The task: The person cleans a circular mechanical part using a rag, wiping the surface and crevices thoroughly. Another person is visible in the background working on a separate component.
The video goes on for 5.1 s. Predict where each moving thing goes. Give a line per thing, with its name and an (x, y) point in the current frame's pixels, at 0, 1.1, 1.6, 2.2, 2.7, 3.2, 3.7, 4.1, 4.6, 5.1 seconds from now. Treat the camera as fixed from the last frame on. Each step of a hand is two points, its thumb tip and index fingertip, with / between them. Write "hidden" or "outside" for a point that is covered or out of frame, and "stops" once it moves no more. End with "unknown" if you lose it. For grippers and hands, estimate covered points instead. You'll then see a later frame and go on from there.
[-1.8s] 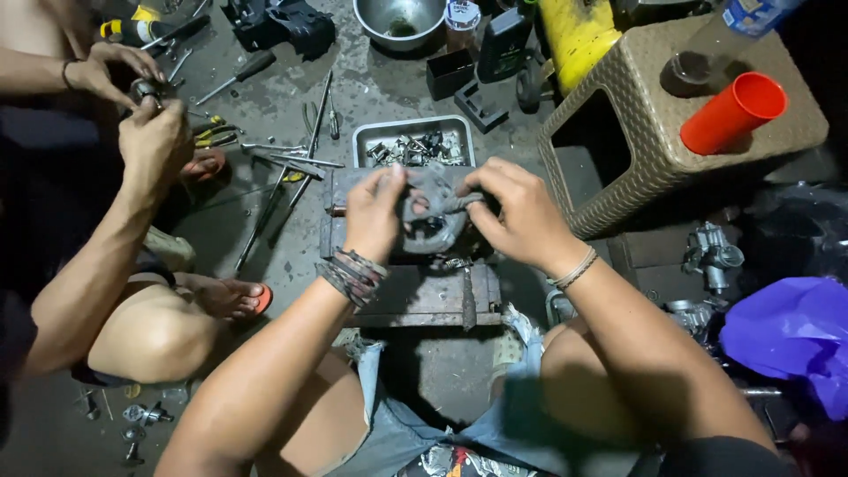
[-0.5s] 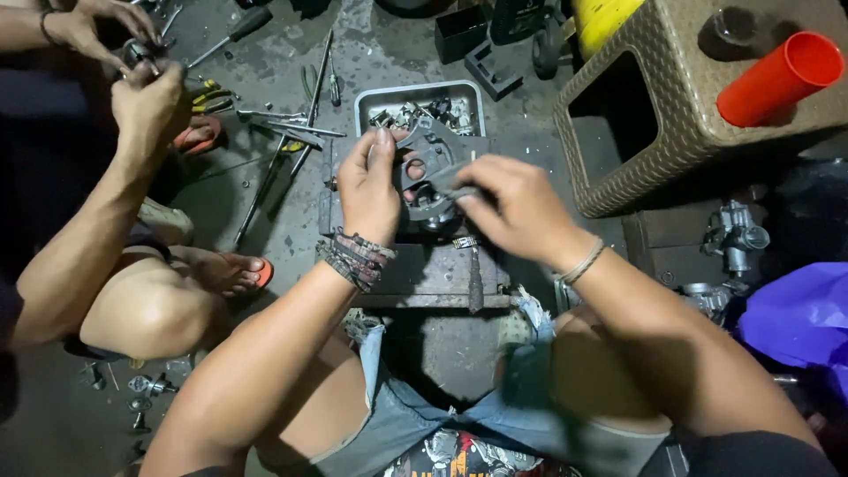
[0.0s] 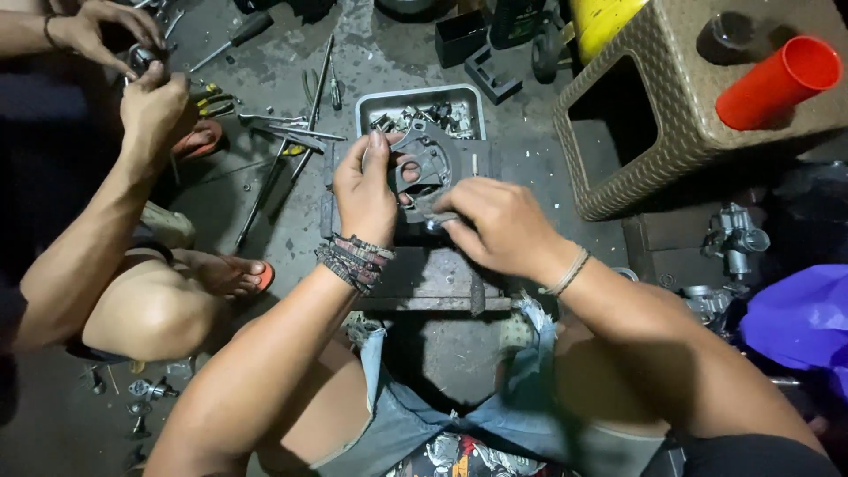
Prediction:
round grey metal plate with cutouts: (420, 174) (441, 173) (419, 170) (410, 163) (409, 162) (406, 159) (419, 155) (439, 156) (449, 171) (452, 174)
dirty grey rag: (444, 219) (486, 161) (465, 180) (441, 214) (433, 234) (488, 177) (448, 201) (435, 214) (446, 218) (443, 222)
left hand: (374, 134)/(397, 138) (415, 139)/(456, 169) (413, 132)/(448, 166) (383, 142)/(426, 161) (388, 142)/(432, 158) (379, 145)/(416, 155) (355, 142)/(421, 141) (380, 155)/(439, 134) (394, 154)/(455, 147) (403, 144)/(454, 146)
right hand: (449, 218)/(438, 209) (495, 166)/(488, 155) (477, 188)/(469, 177) (442, 218)/(433, 207) (431, 236)/(428, 226) (499, 159)/(493, 148) (454, 204)/(446, 192) (432, 222)/(438, 209) (438, 213)/(443, 204) (442, 216)/(441, 207)

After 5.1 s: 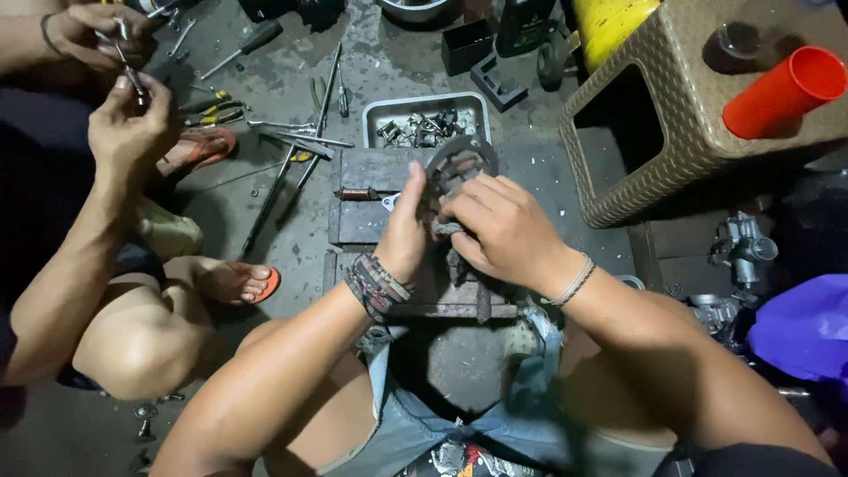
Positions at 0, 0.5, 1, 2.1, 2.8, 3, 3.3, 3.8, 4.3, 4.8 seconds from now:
round grey metal plate with cutouts: (458, 180) (463, 187) (466, 193) (460, 186) (451, 171) (455, 179) (441, 175) (433, 175) (435, 169) (423, 173)
dirty grey rag: (449, 228) (450, 228) (454, 229) (449, 220) (499, 154) (467, 171) (446, 166) (433, 175) (438, 166) (433, 178)
left hand: (411, 151)/(461, 153) (415, 152)/(465, 153) (419, 154)/(467, 174) (405, 144)/(469, 156) (396, 142)/(443, 139) (410, 160)/(449, 151) (386, 151)/(441, 153) (381, 153)/(427, 150) (404, 186)/(401, 147) (372, 145)/(426, 137)
right hand: (449, 223)/(447, 214) (447, 224)/(456, 218) (447, 220)/(449, 208) (446, 220)/(452, 207) (512, 156)/(507, 143) (473, 183)/(456, 170) (449, 209)/(426, 193) (425, 240)/(433, 158) (417, 273)/(427, 164) (432, 248)/(427, 167)

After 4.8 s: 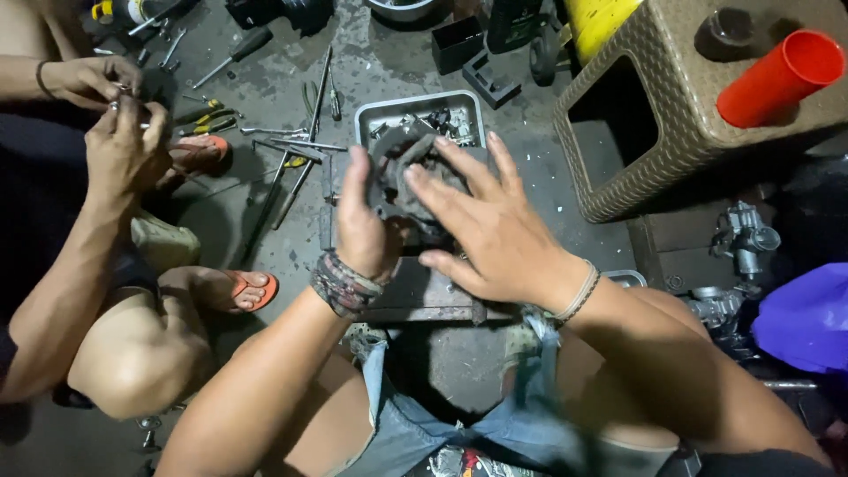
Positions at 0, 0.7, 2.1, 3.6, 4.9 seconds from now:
round grey metal plate with cutouts: (408, 178) (391, 160) (414, 187) (398, 173) (416, 184)
dirty grey rag: (419, 183) (402, 166) (421, 173) (421, 192) (430, 209)
left hand: (355, 152)/(410, 141) (329, 145)/(387, 133) (353, 145)/(414, 140) (339, 150)/(387, 140) (360, 157)/(390, 143)
right hand: (421, 254)/(412, 171) (413, 269)/(400, 183) (417, 251)/(405, 176) (445, 212)/(417, 192) (445, 201)/(431, 194)

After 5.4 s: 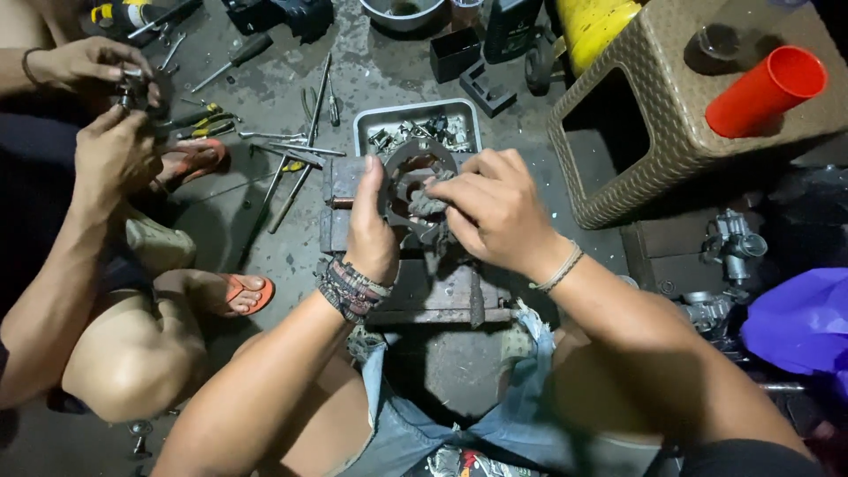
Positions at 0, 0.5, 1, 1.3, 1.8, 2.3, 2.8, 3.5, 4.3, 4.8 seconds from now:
round grey metal plate with cutouts: (420, 187) (416, 184) (416, 182) (427, 189) (405, 174) (402, 175) (396, 176) (420, 190) (385, 166) (393, 174)
dirty grey rag: (432, 205) (462, 211) (452, 200) (430, 203) (436, 201) (423, 186) (410, 169) (423, 176) (410, 169) (419, 194)
left hand: (360, 162)/(397, 151) (355, 153)/(410, 147) (358, 156)/(402, 142) (366, 170)/(393, 158) (337, 154)/(396, 143) (336, 154)/(391, 140) (334, 145)/(373, 154) (365, 153)/(411, 146) (310, 132)/(376, 136) (330, 137)/(403, 148)
right hand: (446, 200)/(431, 189) (483, 180)/(466, 163) (470, 196)/(452, 181) (447, 224)/(420, 199) (457, 208)/(433, 192) (440, 212)/(412, 185) (425, 242)/(405, 182) (422, 251)/(403, 182) (428, 251)/(409, 187) (437, 254)/(419, 213)

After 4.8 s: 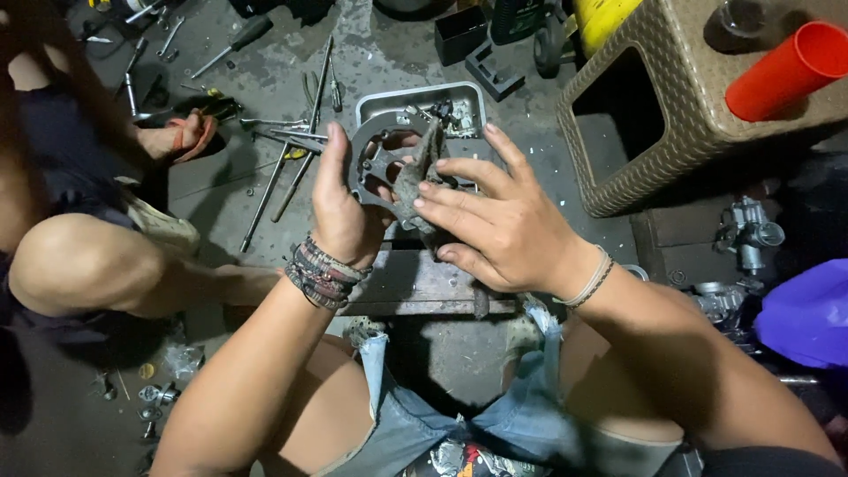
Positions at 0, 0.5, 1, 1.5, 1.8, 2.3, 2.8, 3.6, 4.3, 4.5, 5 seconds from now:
round grey metal plate with cutouts: (394, 164) (412, 179) (414, 182) (394, 167) (407, 166) (420, 175) (461, 219) (445, 218) (433, 208) (420, 190) (430, 207)
dirty grey rag: (420, 186) (418, 173) (417, 179) (422, 186) (433, 196) (452, 220) (497, 187) (475, 185) (480, 206) (478, 212) (480, 220)
left hand: (328, 126)/(404, 137) (359, 143)/(406, 136) (361, 149)/(410, 149) (331, 133)/(385, 138) (352, 135)/(414, 138) (360, 135)/(416, 134) (419, 166)/(461, 183) (399, 145)/(457, 183) (382, 137)/(446, 157) (358, 131)/(433, 151) (379, 147)/(443, 168)
right hand: (438, 247)/(419, 205) (418, 268)/(392, 199) (418, 260)/(396, 193) (429, 232)/(414, 177) (457, 206)/(439, 198) (450, 204)/(439, 189) (473, 165)/(466, 154) (465, 174)/(459, 165) (474, 170)/(464, 159) (469, 172)/(463, 162) (466, 175)/(458, 164)

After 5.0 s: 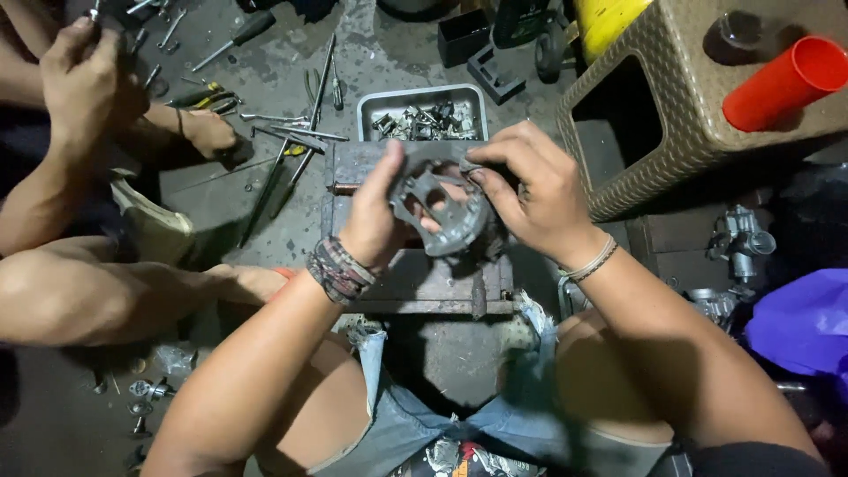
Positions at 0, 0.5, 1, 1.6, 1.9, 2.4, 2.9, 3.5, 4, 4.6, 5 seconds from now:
round grey metal plate with cutouts: (439, 199) (457, 223) (476, 244) (469, 236) (433, 199) (438, 203) (442, 212) (435, 205) (446, 212) (443, 200) (446, 200)
dirty grey rag: (490, 212) (488, 189) (487, 191) (487, 184) (497, 209) (498, 214) (500, 214) (496, 214) (499, 220) (495, 201) (500, 201)
left hand: (389, 136)/(452, 160) (428, 163)/(461, 183) (456, 178)/(488, 201) (444, 172)/(476, 192) (385, 135)/(446, 160) (389, 132)/(457, 171) (390, 136)/(463, 175) (388, 138)/(451, 171) (401, 144)/(463, 185) (395, 129)/(460, 160) (404, 129)/(453, 150)

